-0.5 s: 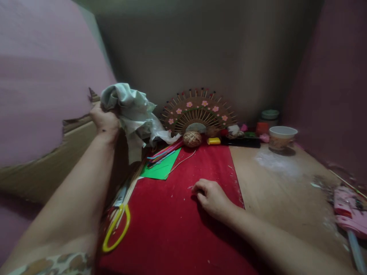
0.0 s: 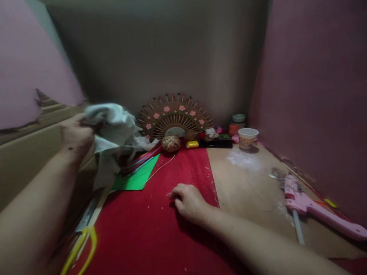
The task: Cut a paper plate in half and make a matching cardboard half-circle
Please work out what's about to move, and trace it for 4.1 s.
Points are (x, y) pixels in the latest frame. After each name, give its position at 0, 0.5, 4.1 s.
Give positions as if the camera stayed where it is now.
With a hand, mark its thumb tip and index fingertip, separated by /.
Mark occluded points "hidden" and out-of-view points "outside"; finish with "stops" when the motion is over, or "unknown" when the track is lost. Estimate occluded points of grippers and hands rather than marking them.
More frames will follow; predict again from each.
pale mint cloth: hidden (109, 148) outside
right hand: (176, 200)/(169, 201) (175, 198)/(169, 199) (184, 228)/(179, 221)

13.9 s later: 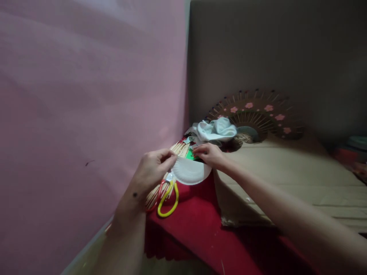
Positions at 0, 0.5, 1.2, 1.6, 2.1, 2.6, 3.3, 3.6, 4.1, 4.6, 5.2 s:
white paper plate half: (190, 171) (228, 177) (263, 192) (260, 192) (264, 193) (294, 181) (302, 176) (299, 178) (296, 179) (292, 179) (293, 180)
red and yellow handled scissors: (166, 191) (166, 191) (166, 191) (166, 191) (166, 189) (221, 211) (237, 215) stops
left hand: (174, 158)/(177, 162) (207, 180)/(206, 181) (241, 195)/(236, 198) (195, 190)/(192, 187) (166, 196)/(160, 190) (223, 230)/(220, 213) (232, 232)/(231, 223) (233, 232)/(231, 224) (232, 235)/(231, 219) (231, 232)/(231, 220) (228, 233)/(229, 220)
right hand: (197, 154)/(192, 153) (225, 185)/(218, 174) (271, 194)/(255, 186) (268, 191)/(259, 184) (270, 201)/(266, 198) (300, 189)/(289, 184) (304, 185)/(291, 169) (300, 186)/(290, 171) (295, 187)/(285, 177) (290, 188)/(283, 180) (289, 188)/(283, 182)

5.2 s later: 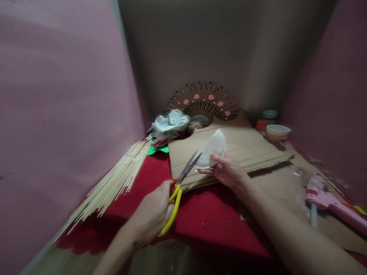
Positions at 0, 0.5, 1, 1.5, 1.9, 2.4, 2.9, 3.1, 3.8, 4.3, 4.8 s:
white paper plate half: (213, 149) (211, 149) (212, 150) (211, 150) (211, 150) (209, 151) (208, 153) (207, 153) (207, 154) stops
left hand: (172, 202)/(175, 193) (171, 202)/(173, 194) (173, 201)/(173, 192) (169, 203)/(170, 195) (169, 205)/(171, 196) (171, 203)/(172, 198) (171, 207)/(171, 199) (171, 205)/(171, 199) (173, 206)/(173, 198) stops
right hand: (211, 155)/(208, 152) (210, 156)/(208, 153) (210, 156)/(208, 154) (210, 156)/(209, 154) (210, 156)/(207, 154) (207, 159)/(206, 156) (206, 160)/(203, 156) (206, 160)/(203, 155) (204, 162)/(202, 158) (203, 163)/(199, 159) (202, 165)/(200, 160)

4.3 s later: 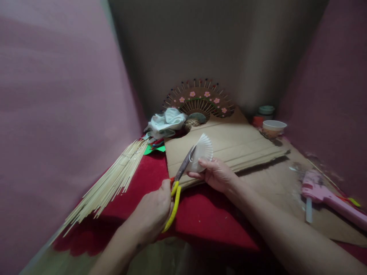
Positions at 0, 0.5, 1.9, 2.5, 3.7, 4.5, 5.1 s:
white paper plate half: (202, 153) (202, 154) (198, 158) (198, 159) (194, 165) (188, 170) (198, 159)
red and yellow handled scissors: (175, 184) (174, 184) (176, 186) (177, 186) (177, 185) (147, 185) (213, 208)
left hand: (171, 201)/(172, 195) (170, 201)/(170, 196) (171, 204)/(172, 199) (173, 205)/(174, 198) (173, 204)/(174, 197) (153, 197)/(151, 188) (196, 222)/(203, 213)
right hand: (198, 161)/(194, 157) (198, 163)/(196, 158) (202, 154)/(196, 154) (201, 155)/(195, 156) (197, 160)/(189, 162) (196, 161)/(188, 163) (204, 160)/(209, 156)

